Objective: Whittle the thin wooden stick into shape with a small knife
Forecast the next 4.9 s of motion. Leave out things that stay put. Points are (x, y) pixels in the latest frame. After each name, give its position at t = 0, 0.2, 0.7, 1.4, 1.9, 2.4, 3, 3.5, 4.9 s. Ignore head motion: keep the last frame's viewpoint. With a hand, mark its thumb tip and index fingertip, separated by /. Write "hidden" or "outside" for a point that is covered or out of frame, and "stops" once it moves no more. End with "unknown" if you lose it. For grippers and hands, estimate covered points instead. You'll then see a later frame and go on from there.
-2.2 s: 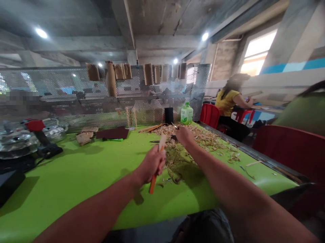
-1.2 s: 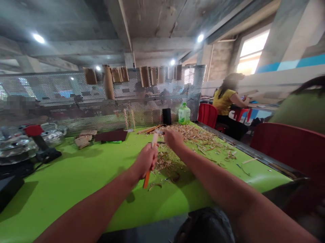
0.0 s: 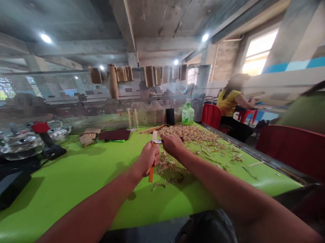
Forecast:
thin orange wooden stick: (153, 157) (154, 157) (153, 158) (159, 158) (153, 150) (158, 156) (153, 150) stops
small carving knife: (160, 142) (161, 140) (169, 133) (164, 138) (159, 141) (166, 134) (164, 137) (158, 143) (168, 136)
left hand: (162, 146)/(158, 146) (162, 147)/(159, 147) (160, 145)/(160, 145) (166, 153)/(165, 152) (162, 147)/(159, 144) (165, 152)/(165, 145) (159, 147)/(157, 147) (160, 146)/(157, 146) (160, 148)/(156, 149)
right hand: (164, 140)/(163, 141) (165, 138)/(164, 138) (169, 135)/(166, 133) (166, 139)/(159, 133) (162, 143)/(160, 143) (168, 137)/(166, 137) (164, 138)/(162, 138) (163, 143)/(162, 145) (169, 138)/(165, 135)

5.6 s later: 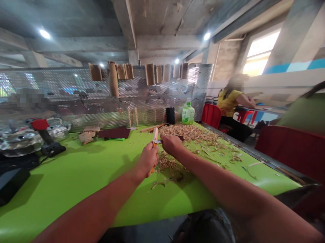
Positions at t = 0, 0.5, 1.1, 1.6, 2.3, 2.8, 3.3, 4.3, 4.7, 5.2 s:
thin orange wooden stick: (154, 150) (164, 153) (154, 149) (155, 150) (159, 150) (155, 149) (176, 163) (159, 153) (181, 168) (146, 137)
small carving knife: (159, 142) (160, 141) (160, 139) (161, 138) (173, 131) (159, 139) (162, 137) (167, 134) (165, 135) (164, 137)
left hand: (160, 147)/(158, 147) (172, 154)/(172, 153) (160, 145)/(157, 147) (160, 148)/(159, 149) (164, 148)/(164, 145) (161, 145)/(158, 148) (180, 162)/(179, 160) (165, 150)/(164, 151) (181, 162)/(182, 158) (149, 134)/(146, 135)

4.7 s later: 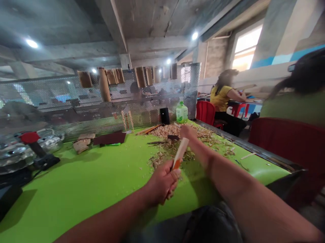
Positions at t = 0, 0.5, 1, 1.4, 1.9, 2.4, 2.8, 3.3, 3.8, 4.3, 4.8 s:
thin orange wooden stick: (176, 167) (140, 140) (141, 138) (142, 140) (146, 141) (149, 141) (165, 141) (160, 146) (146, 141) (148, 144) (159, 150)
small carving knife: (160, 136) (158, 139) (160, 143) (162, 143) (162, 142) (164, 138) (178, 127) (173, 129) (152, 142) (153, 143) (176, 125)
left hand: (174, 162)/(176, 158) (143, 136)/(140, 137) (145, 140)/(142, 136) (136, 137)/(138, 131) (144, 141)/(144, 137) (151, 144)/(145, 142) (160, 158)/(161, 139) (159, 155)/(162, 154) (152, 148)/(150, 146) (152, 148)/(151, 148) (163, 156)/(165, 153)
right hand: (179, 130)/(178, 132) (149, 138)/(153, 145) (152, 148)/(155, 151) (154, 149)/(154, 150) (155, 145)/(157, 146) (158, 135)/(161, 139) (170, 120)/(174, 125) (164, 126)/(169, 130) (156, 143)/(155, 144) (157, 143)/(157, 145) (178, 129)/(178, 129)

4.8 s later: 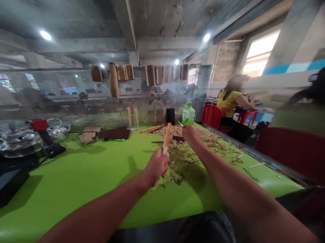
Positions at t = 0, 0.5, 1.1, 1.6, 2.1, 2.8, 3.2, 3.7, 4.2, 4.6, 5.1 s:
thin orange wooden stick: (166, 150) (155, 144) (156, 143) (164, 149) (163, 148) (155, 151) (155, 152) (156, 153) (156, 153) (156, 153) (153, 153)
small carving knife: (182, 126) (158, 142) (161, 140) (172, 131) (186, 127) (163, 138) (160, 140) (173, 132) (162, 139) (164, 137) (165, 136)
left hand: (170, 156)/(171, 154) (160, 149)/(160, 148) (161, 151)/(160, 150) (168, 154)/(167, 153) (167, 156)/(168, 155) (161, 148)/(160, 149) (160, 146)/(159, 150) (162, 148)/(163, 150) (163, 148)/(160, 152) (164, 149)/(161, 153) (159, 147)/(158, 150)
right hand: (185, 130)/(184, 130) (162, 144)/(160, 145) (165, 141)/(164, 142) (175, 133)/(173, 134) (181, 123)/(178, 129) (165, 140)/(163, 142) (164, 140)/(163, 142) (174, 134)/(171, 132) (166, 140)/(164, 141) (167, 136)/(166, 137) (167, 137)/(164, 137)

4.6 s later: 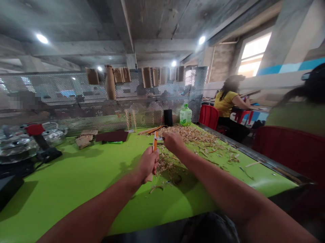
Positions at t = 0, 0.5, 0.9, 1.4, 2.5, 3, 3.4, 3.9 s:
thin orange wooden stick: (153, 155) (150, 155) (152, 155) (163, 158) (155, 158) stops
small carving knife: (161, 138) (163, 137) (158, 141) (181, 130) (162, 139) (169, 133) (160, 138) (162, 137)
left hand: (161, 150)/(158, 155) (156, 149)/(155, 152) (159, 151)/(156, 154) (170, 157)/(169, 160) (160, 153)/(158, 155) stops
right hand: (165, 138)/(163, 138) (165, 139)/(162, 138) (162, 142)/(161, 144) (182, 133)/(181, 133) (164, 139)/(163, 140) (170, 135)/(168, 135) (164, 140)/(163, 141) (166, 137)/(165, 138)

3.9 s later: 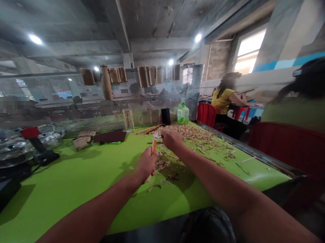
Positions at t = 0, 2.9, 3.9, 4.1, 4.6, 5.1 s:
thin orange wooden stick: (152, 157) (156, 154) (151, 149) stops
small carving knife: (159, 136) (180, 126) (157, 141) (156, 141) (158, 139) (163, 135)
left hand: (159, 151)/(156, 154) (163, 153)/(163, 157) (158, 149)/(156, 148) (157, 150)/(156, 148) (159, 151)/(158, 150) (156, 148)/(155, 147)
right hand: (164, 136)/(163, 137) (181, 126)/(180, 129) (160, 142)/(158, 143) (160, 142)/(158, 143) (162, 137)/(161, 137) (165, 136)/(162, 136)

